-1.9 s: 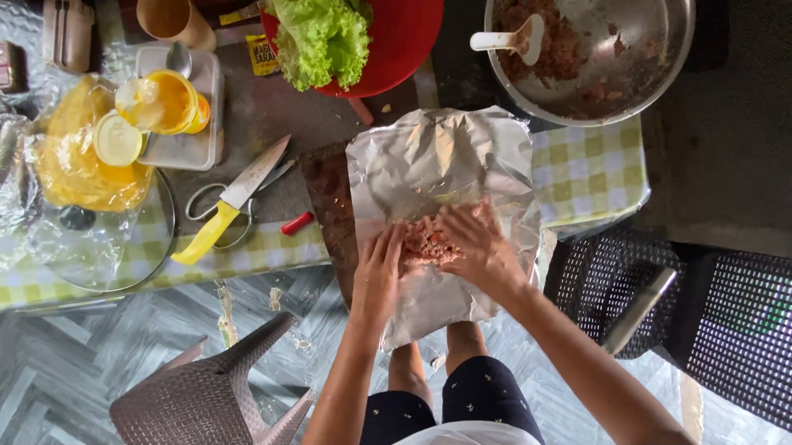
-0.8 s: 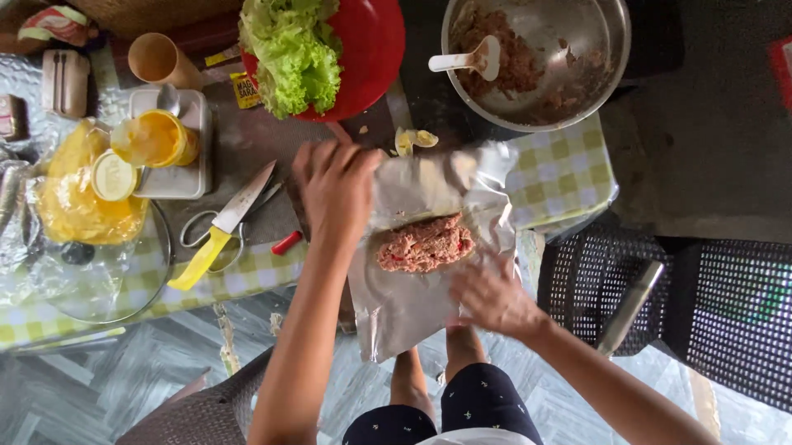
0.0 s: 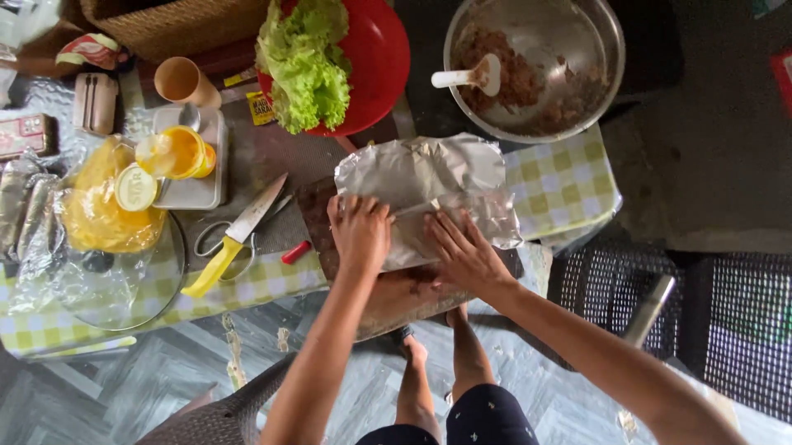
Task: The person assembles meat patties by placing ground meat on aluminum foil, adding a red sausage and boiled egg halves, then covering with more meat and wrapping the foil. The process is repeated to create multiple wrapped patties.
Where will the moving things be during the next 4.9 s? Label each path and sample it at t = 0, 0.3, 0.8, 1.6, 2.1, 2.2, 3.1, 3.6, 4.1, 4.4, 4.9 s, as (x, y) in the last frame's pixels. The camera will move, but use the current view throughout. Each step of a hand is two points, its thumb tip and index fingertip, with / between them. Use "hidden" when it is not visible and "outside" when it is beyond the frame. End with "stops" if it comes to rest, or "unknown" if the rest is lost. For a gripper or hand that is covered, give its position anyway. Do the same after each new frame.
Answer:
aluminum foil sheet (first wrapper): (427, 204) (422, 200) (427, 198) (430, 214) (436, 213) (435, 218) (429, 214) (427, 205) (426, 202) (430, 200) (432, 254)
left hand: (391, 216)/(388, 203) (444, 261)/(420, 222) (424, 256)/(400, 228) (424, 257)/(410, 236) (378, 266)/(371, 240) (375, 259)/(368, 246) (421, 266)/(415, 237) (428, 255)/(425, 229) (430, 243)/(423, 214) (428, 219)/(417, 192) (406, 248)/(411, 236)
right hand: (438, 284)/(428, 228) (434, 261)/(428, 212) (446, 263)/(451, 210) (438, 281)/(449, 232) (424, 280)/(427, 235) (421, 278)/(428, 234) (431, 273)/(430, 233) (442, 248)/(449, 220) (436, 248)/(443, 207) (439, 245)/(438, 206) (439, 289)/(448, 269)

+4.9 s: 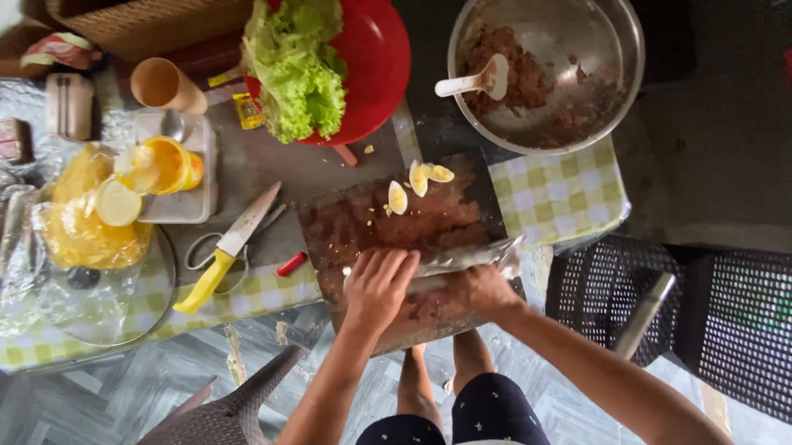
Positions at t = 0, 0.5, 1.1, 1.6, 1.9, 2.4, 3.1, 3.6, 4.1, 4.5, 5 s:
aluminum foil sheet (first wrapper): (433, 262) (431, 254) (430, 244) (426, 243) (419, 241) (419, 240) (422, 244) (434, 240) stops
left hand: (408, 261)/(413, 250) (431, 292)/(422, 265) (417, 265)/(413, 247) (404, 249)/(386, 222) (364, 251)/(359, 235) (366, 259)/(363, 254) (371, 257)/(362, 237) (379, 253)/(368, 232) (379, 255)/(371, 234) (367, 256)/(364, 257) (376, 260)/(369, 242)
right hand: (440, 295)/(449, 274) (446, 286)/(446, 252) (438, 276)/(437, 243) (422, 253)/(424, 211) (418, 263)/(433, 215) (421, 266)/(433, 217) (461, 266)/(458, 210) (508, 232)/(502, 222) (489, 236)/(486, 218) (492, 235)/(494, 234) (481, 229)/(482, 234)

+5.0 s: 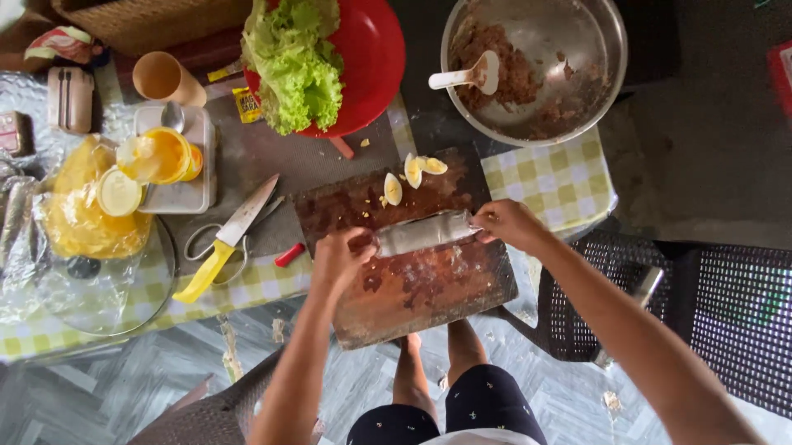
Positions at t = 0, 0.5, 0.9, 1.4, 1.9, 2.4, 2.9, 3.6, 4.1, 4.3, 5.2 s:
aluminum foil sheet (first wrapper): (423, 232) (421, 237) (420, 234) (414, 240) (425, 232) (428, 235) (424, 231) (410, 231) (408, 243) (411, 249) (44, 277)
left hand: (373, 251)/(365, 234) (371, 249)/(368, 241) (375, 253)/(368, 246) (365, 255)/(358, 248) (399, 257)/(366, 231) (418, 257)/(392, 223) (387, 244)/(363, 216) (360, 230)/(341, 205) (422, 259)/(396, 231) (424, 265)/(403, 236) (95, 302)/(80, 286)
right hand: (475, 221)/(476, 227) (470, 226)/(473, 226) (468, 225)/(471, 219) (401, 258)/(380, 223) (431, 247)/(403, 213) (464, 228)/(467, 221) (474, 233)/(469, 209) (458, 202)/(455, 165) (429, 262)/(418, 223) (425, 266)/(427, 234) (126, 289)/(79, 228)

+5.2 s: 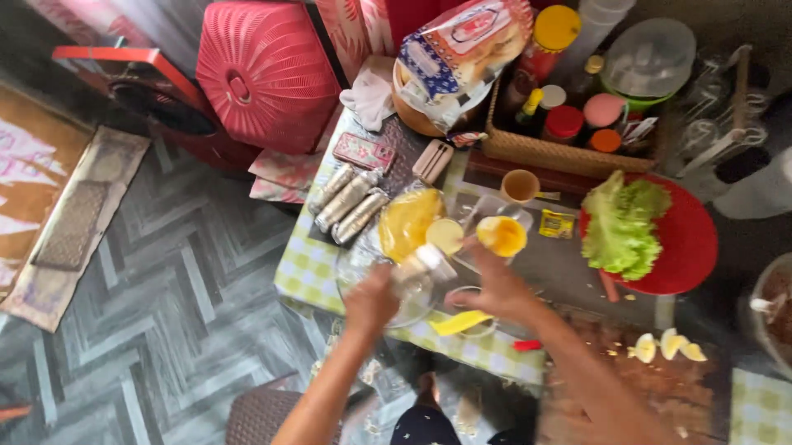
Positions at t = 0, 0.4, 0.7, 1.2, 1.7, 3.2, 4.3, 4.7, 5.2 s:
aluminum foil sheet (first wrapper): (416, 267) (361, 181) (378, 170) (406, 159) stops
left hand: (391, 289)/(391, 273) (355, 207)/(348, 186) (388, 200)/(369, 167) (521, 288)/(532, 267) (564, 386)/(577, 379) outside outside outside outside
right hand: (457, 308)/(459, 252) (481, 313)/(487, 288) (504, 351)/(514, 328) (537, 408)/(552, 389) outside outside outside outside outside

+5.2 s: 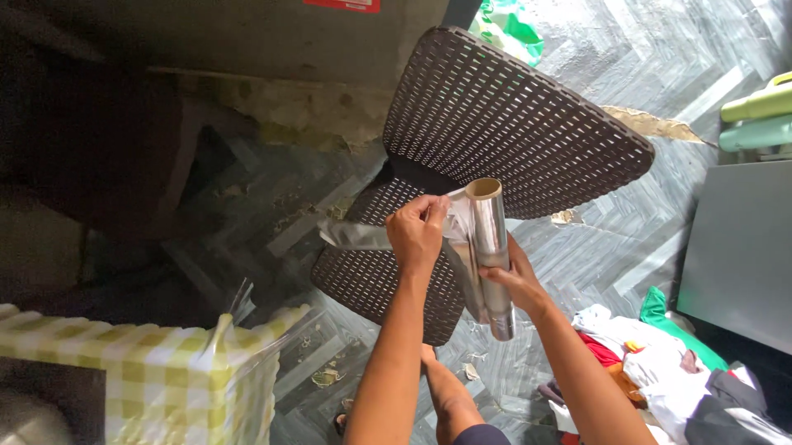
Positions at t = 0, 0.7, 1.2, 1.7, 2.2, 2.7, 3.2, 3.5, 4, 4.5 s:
roll of aluminum foil: (493, 260) (504, 241) (527, 232) (570, 257) (580, 244) (499, 246) (441, 306) stops
aluminum foil sheet (second wrapper): (415, 247) (430, 226) (446, 203) (472, 228) (432, 237) (364, 308) (361, 436) outside (355, 433) (355, 433)
white plastic rice paddle: outside outside outside outside outside outside outside outside outside (143, 413)
left hand: (446, 197)/(442, 201) (461, 181)/(463, 172) (460, 180)/(467, 179) (412, 247)/(404, 221) (319, 210)/(319, 204) (287, 303)/(280, 301) outside outside outside (131, 427)/(113, 420)
right hand: (486, 272)/(488, 227) (493, 265)/(502, 223) (499, 255)/(515, 217) (583, 257)/(555, 233) (575, 232)/(587, 205) (484, 222)/(506, 212) (394, 350)/(377, 317) (369, 390)/(375, 379) (325, 410)/(300, 400) (258, 390)/(237, 372)

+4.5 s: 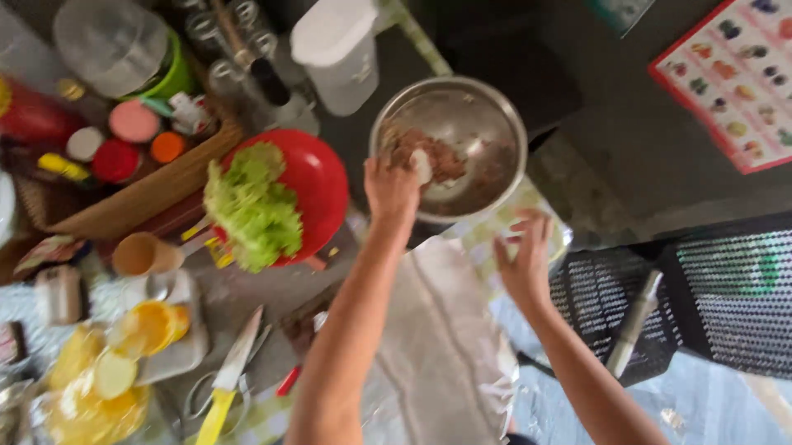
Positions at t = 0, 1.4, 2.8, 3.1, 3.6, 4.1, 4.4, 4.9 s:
white plastic rice paddle: (413, 169) (454, 165) (409, 163) (403, 159) stops
scoop of ground meat: hidden (470, 155) (430, 333) (424, 333) (432, 333) stops
margarine-smeared clear plastic piece: (130, 334) (130, 334) (130, 334) (130, 334) (144, 334) (163, 312) (415, 315) (423, 299)
left hand: (409, 167)/(410, 151) (435, 179)/(444, 178) (395, 228)/(389, 197) (300, 333)/(287, 304) (164, 323)/(150, 319) (188, 314)/(180, 315) (407, 319)/(413, 305) (424, 301)/(431, 284)
right hand: (493, 246)/(505, 225) (497, 200)/(496, 195) (439, 363)/(415, 327) (431, 356)/(406, 324) (437, 372)/(407, 331) (434, 368)/(414, 324) (435, 363)/(440, 314) (435, 364)/(434, 314)

